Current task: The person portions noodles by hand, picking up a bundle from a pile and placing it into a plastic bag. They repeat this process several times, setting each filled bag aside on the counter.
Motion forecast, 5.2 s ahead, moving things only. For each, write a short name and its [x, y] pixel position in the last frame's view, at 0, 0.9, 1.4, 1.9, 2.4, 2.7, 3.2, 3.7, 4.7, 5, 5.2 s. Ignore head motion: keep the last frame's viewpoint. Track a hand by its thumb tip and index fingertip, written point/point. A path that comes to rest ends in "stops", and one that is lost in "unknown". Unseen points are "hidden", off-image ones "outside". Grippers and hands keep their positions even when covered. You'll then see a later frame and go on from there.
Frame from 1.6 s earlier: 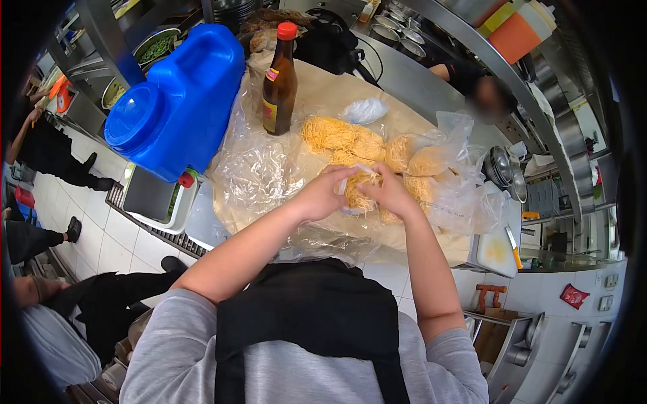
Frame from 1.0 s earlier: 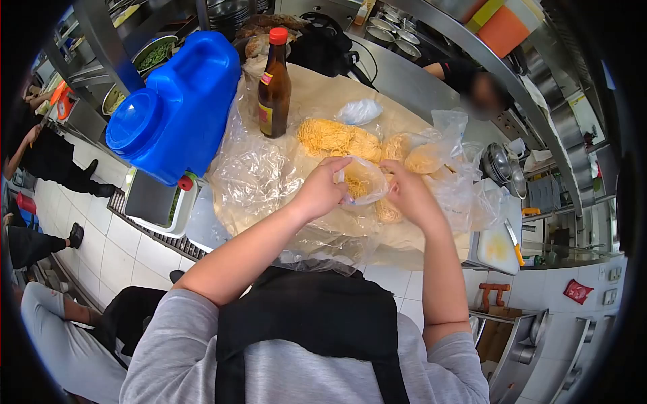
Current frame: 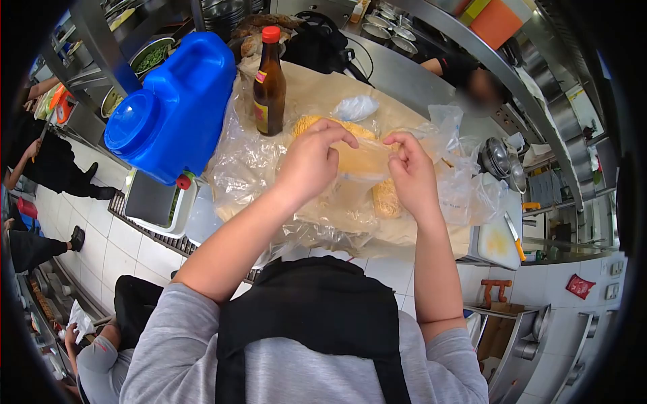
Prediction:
clear plastic bag filled with noodles: [359, 167] [365, 182] [451, 170] [445, 170] stops
large clear plastic sheet: [298, 207] [298, 207] [298, 207] [285, 196] [281, 176] [282, 197] [275, 182] [289, 195] stops
white pack of plastic bags with blue print: [355, 108] [355, 108] [355, 108] [355, 108] [355, 108] [355, 108] [355, 108] [350, 110] [405, 205] [394, 199] [379, 202]
left hand: [326, 152]/[349, 143] [298, 134]/[308, 122] [241, 209]/[222, 195] [231, 218]/[231, 219] [164, 156]/[172, 166] [203, 208]/[200, 220] [187, 181]/[164, 168] [218, 229]/[202, 217] [379, 185]/[377, 185] [351, 167]/[353, 174] [345, 169]/[339, 176]
right hand: [394, 155]/[390, 142] [392, 168]/[385, 169] [476, 178]/[471, 178] [366, 199]/[365, 196] [410, 195]/[409, 195] [370, 242]/[370, 242] [370, 231]/[366, 227] [351, 103]/[347, 100] [417, 217]/[411, 193] [443, 214]/[422, 195] [410, 212]/[390, 199]

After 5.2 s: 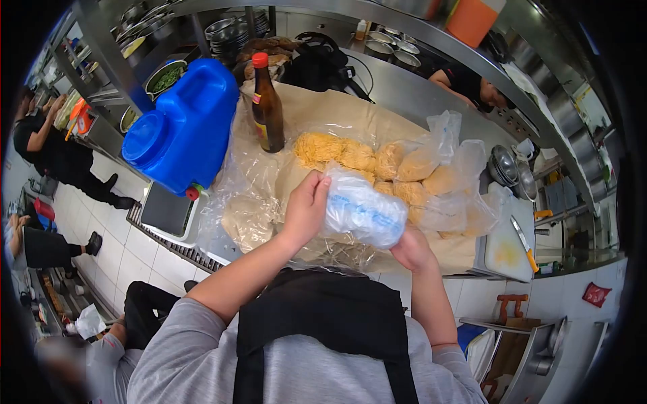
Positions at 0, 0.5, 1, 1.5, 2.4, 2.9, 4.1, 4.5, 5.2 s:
white pack of plastic bags with blue print: [364, 211] [344, 196] [275, 159] stops
small clear plastic bag: hidden hidden [400, 179] [345, 189] [310, 215] [293, 217] [272, 210] [271, 211] [261, 215]
bundle of yellow noodles: [342, 180] [342, 180] [342, 180] [342, 180] [342, 180] [342, 180] [335, 192] [328, 189] [313, 169]
left hand: [329, 180]/[325, 186] [294, 172]/[295, 185] [238, 158]/[229, 157] [337, 187]/[328, 182] [295, 204]/[293, 181] [269, 210]/[275, 209] [251, 214]/[255, 209] [251, 216]/[255, 212] [241, 221]/[245, 217]
right hand: [394, 220]/[375, 207] [345, 206]/[347, 191] [419, 186]/[417, 183] [352, 204]/[361, 204] [328, 231]/[325, 209] [315, 234]/[309, 217] [358, 181]/[363, 166] [353, 181]/[353, 168] [335, 138]/[343, 139]

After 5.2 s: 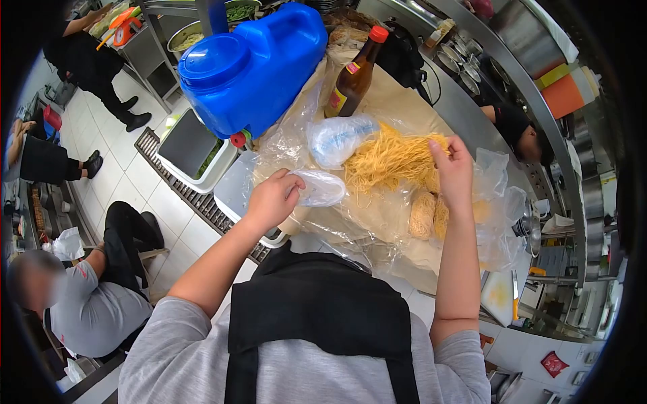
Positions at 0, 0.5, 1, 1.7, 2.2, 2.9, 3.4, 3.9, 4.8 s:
small clear plastic bag: [318, 188] [313, 188] [312, 190] [327, 191] [314, 192] [311, 191] [324, 176] [378, 198] [387, 191]
bundle of yellow noodles: [392, 162] [382, 178] [385, 171] [386, 187] [379, 184] [376, 179] [373, 185] [430, 178] [411, 188]
left hand: [295, 187]/[300, 185] [292, 189]/[296, 186] [290, 191]/[294, 187] [304, 190]/[309, 187] [292, 192]/[296, 189] [290, 192]/[294, 190] [302, 178]/[306, 173] [359, 185]/[367, 184] [372, 196]/[396, 173]
right hand: [427, 142]/[430, 146] [391, 173]/[397, 164] [413, 159]/[416, 146] [379, 182]/[381, 157] [391, 195]/[400, 160] [389, 209]/[399, 183] [380, 206]/[379, 172] [419, 192]/[428, 164] [382, 205]/[378, 208]

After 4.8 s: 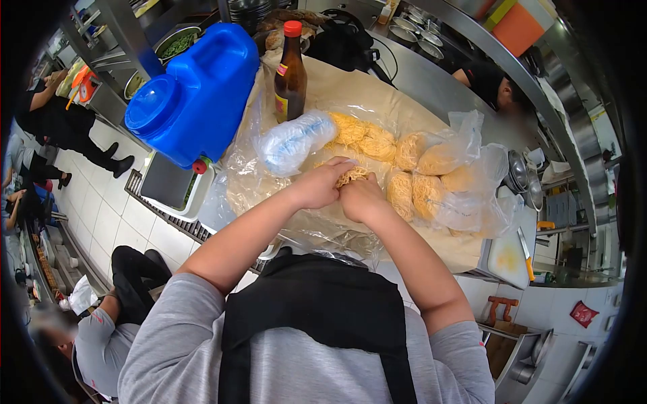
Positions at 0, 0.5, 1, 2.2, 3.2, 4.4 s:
white pack of plastic bags with blue print: [298, 141] [298, 141] [298, 141] [298, 141] [298, 141] [288, 159]
small clear plastic bag: [350, 182] [349, 177] [371, 162] [364, 151] [396, 150] [412, 121]
bundle of yellow noodles: [353, 177] [348, 173] [366, 171] [360, 158] [389, 178] [404, 121]
left hand: [334, 190]/[354, 161] [325, 178]/[344, 152] [346, 166]/[379, 144] [335, 146]/[343, 127] [358, 107]/[355, 100] [237, 156]/[253, 154]
right hand: [348, 197]/[346, 201] [353, 190]/[356, 157] [368, 165]/[370, 159] [369, 169]/[372, 145] [431, 128]/[445, 137] [312, 156]/[304, 147]

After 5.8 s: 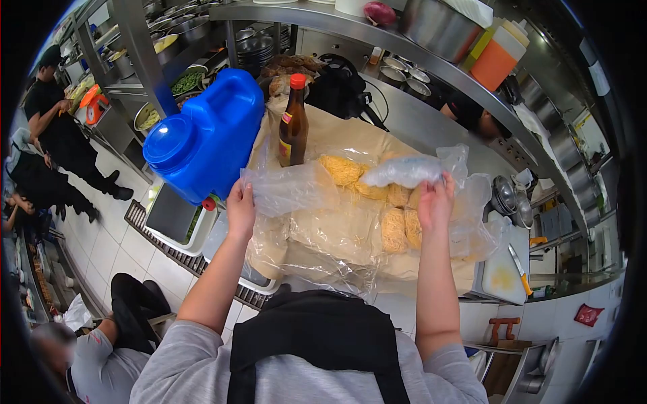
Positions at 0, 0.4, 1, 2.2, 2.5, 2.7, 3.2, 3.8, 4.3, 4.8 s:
white pack of plastic bags with blue print: [406, 171] [369, 148] stops
small clear plastic bag: [288, 189] [291, 201] [317, 196] [211, 91] [211, 86] [210, 88] [209, 96] [204, 99] stops
bundle of yellow noodles: [370, 186] [370, 186] [370, 186] [385, 172] [371, 165] [363, 171] [339, 205] [336, 179] [328, 208] [332, 183]
left hand: [248, 180]/[255, 177] [247, 183]/[255, 182] [300, 205]/[295, 174] [199, 105]/[202, 93] [198, 103]/[202, 90] [196, 102]/[201, 90] [195, 101]/[200, 89] [193, 101]/[199, 90] [193, 100]/[199, 88] [193, 105]/[196, 96]
right hand: [437, 175]/[443, 170] [384, 182]/[393, 159] [317, 235]/[322, 227] [391, 170]/[394, 159] [380, 153]/[378, 143] [371, 162]/[367, 152] [352, 209]/[354, 195] [359, 160]/[353, 157] [342, 213]/[342, 197] [344, 160]/[341, 163]

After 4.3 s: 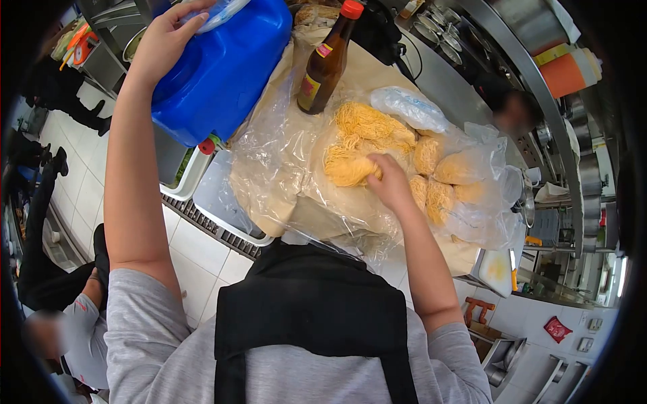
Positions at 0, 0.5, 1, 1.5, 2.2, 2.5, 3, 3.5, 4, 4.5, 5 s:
bundle of yellow noodles: [352, 165] [371, 140] [347, 165] [357, 167] [367, 172] [360, 166] [348, 167] [357, 174] [353, 171] [357, 170] [366, 169]
right hand: [368, 173]/[370, 155] [392, 117]/[383, 119] [371, 173]/[374, 158] [389, 170]/[397, 155] [375, 170]/[387, 149] [368, 171]/[375, 147] [362, 186]/[368, 158] [380, 187]/[386, 156] [371, 198]/[373, 155] [384, 183]/[393, 159] [394, 167]/[393, 170]

